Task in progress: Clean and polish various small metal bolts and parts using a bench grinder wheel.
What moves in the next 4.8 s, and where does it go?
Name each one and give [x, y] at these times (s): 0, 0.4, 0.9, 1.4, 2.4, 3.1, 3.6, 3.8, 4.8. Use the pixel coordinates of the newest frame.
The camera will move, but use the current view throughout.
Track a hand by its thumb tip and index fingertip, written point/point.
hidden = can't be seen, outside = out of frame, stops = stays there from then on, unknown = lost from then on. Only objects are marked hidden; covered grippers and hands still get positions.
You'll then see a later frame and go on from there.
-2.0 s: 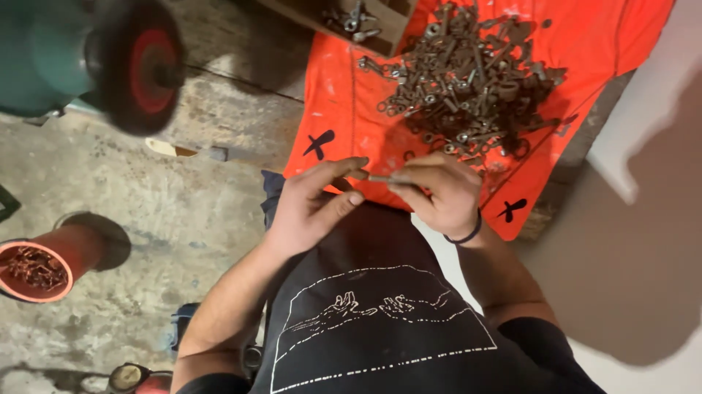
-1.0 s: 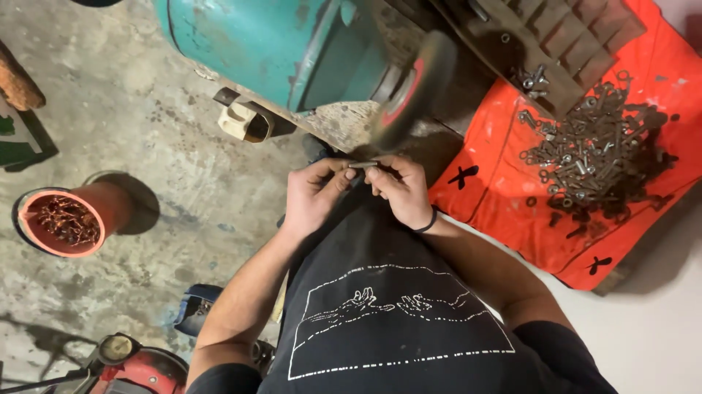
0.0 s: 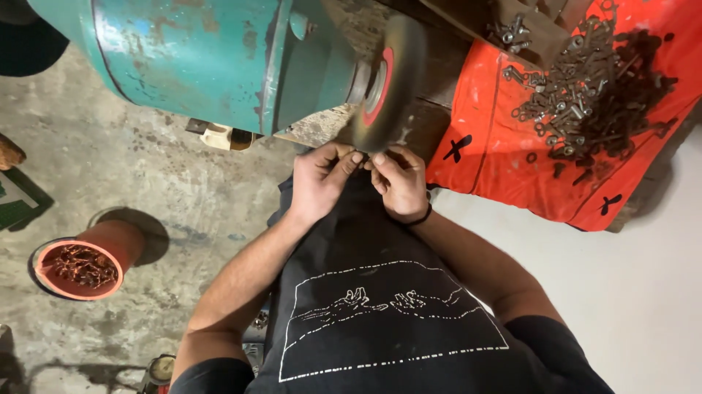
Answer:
long threaded metal stud: [365, 155] [364, 153] [345, 151] [357, 153] [344, 150] hidden hidden hidden hidden
left hand: [358, 156]/[357, 159] [356, 155]/[354, 163] [337, 156]/[336, 151] [351, 152]/[349, 152] [336, 149]/[336, 150] [337, 148]/[334, 147] [337, 145]/[335, 145] [341, 146]/[338, 144] [340, 148]/[342, 156]
right hand: [380, 156]/[375, 150] [380, 153]/[377, 151] [353, 156]/[349, 160] [371, 155]/[367, 150] [355, 153]/[353, 154] [354, 150]/[351, 148] [355, 149]/[354, 152] [359, 149]/[359, 148] [359, 145]/[358, 141]

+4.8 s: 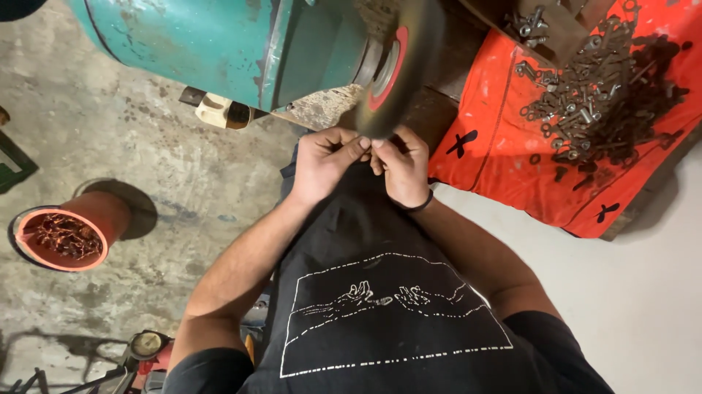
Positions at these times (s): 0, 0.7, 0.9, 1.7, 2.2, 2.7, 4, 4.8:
long threaded metal stud: hidden [369, 132] [373, 136] [367, 136] [367, 134] [381, 148] hidden [371, 144]
left hand: [363, 141]/[363, 149] [359, 138]/[356, 130] [363, 136]/[359, 130] [357, 143]/[355, 134] [356, 140]/[351, 131] [368, 142]/[366, 139] stops
right hand: [380, 138]/[378, 134] [375, 141]/[372, 144] [380, 140]/[376, 140] [371, 144]/[370, 145] [372, 143]/[370, 148] [388, 144]/[385, 137] [381, 145]/[375, 141] [378, 148]/[368, 151]

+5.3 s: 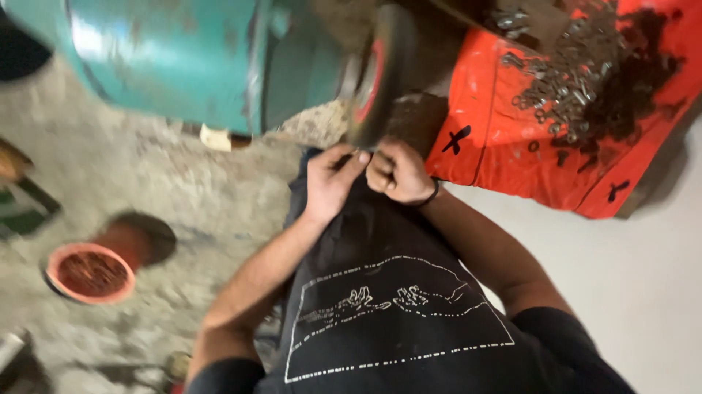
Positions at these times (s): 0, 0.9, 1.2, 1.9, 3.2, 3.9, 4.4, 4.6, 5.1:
long threaded metal stud: [366, 152] [516, 64] [447, 43] stops
left hand: [365, 157]/[366, 156] [418, 86]/[409, 59] [382, 156]/[381, 159] [424, 176]/[426, 171] [362, 152]/[366, 150] [351, 146]/[362, 151] stops
right hand: [384, 142]/[386, 164] [447, 185]/[446, 182] [491, 145]/[491, 140] [477, 122]/[481, 118] [370, 153]/[371, 147] [363, 150]/[367, 151] [367, 149]/[373, 147] [366, 147]/[372, 146] [364, 146]/[366, 143]

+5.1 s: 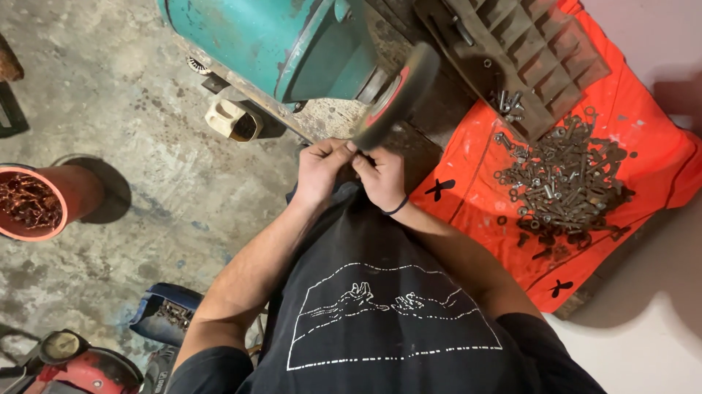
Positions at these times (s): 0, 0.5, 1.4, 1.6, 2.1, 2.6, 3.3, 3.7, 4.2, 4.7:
small metal nut: [358, 151] [354, 151] [361, 161] [364, 162] [366, 161] stops
left hand: [350, 146]/[356, 155] [344, 149]/[348, 153] [355, 163]/[355, 160] [355, 163]/[355, 160] [359, 162]/[360, 162] [361, 156]/[361, 162] [361, 156]/[363, 158] [363, 154]/[357, 157] [363, 155]/[356, 161] [362, 162]/[363, 153]
right hand: [353, 155]/[354, 154] [350, 159]/[355, 158] [365, 162]/[366, 153] [367, 163]/[369, 154] [371, 161]/[370, 164] [375, 155]/[368, 159] [379, 152]/[367, 162] [380, 149]/[375, 167] [379, 151]/[381, 171] [379, 152]/[382, 173]

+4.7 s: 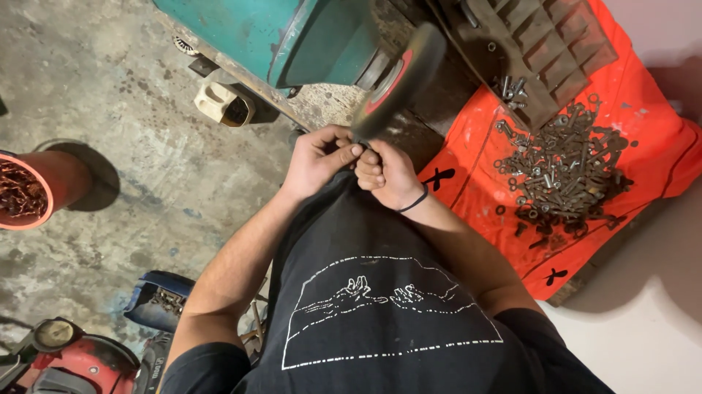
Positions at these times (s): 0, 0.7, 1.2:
left hand: [356, 150]/[357, 140] [358, 151]/[351, 155] [359, 149]/[353, 153]
right hand: [374, 139]/[377, 160] [371, 150]/[367, 149] [374, 149]/[365, 161]

